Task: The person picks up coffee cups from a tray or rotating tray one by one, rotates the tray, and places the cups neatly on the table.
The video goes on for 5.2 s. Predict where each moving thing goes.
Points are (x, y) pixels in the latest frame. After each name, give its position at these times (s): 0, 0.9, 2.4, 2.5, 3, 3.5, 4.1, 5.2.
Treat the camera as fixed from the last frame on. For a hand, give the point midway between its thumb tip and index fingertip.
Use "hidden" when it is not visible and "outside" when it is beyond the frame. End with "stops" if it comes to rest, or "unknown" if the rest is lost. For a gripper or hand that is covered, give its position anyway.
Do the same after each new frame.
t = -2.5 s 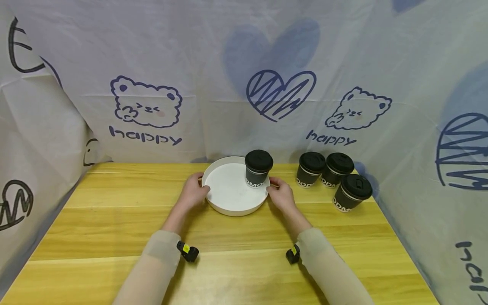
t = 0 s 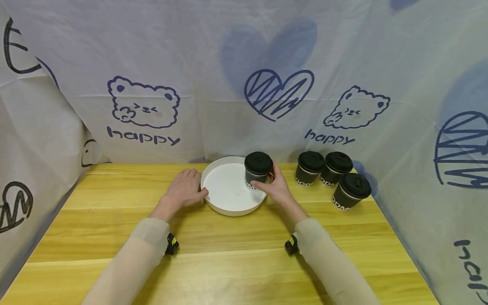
black lidded coffee cup: (258, 170) hidden (271, 171) (273, 171) (285, 176) (297, 183) (309, 189) (318, 192)

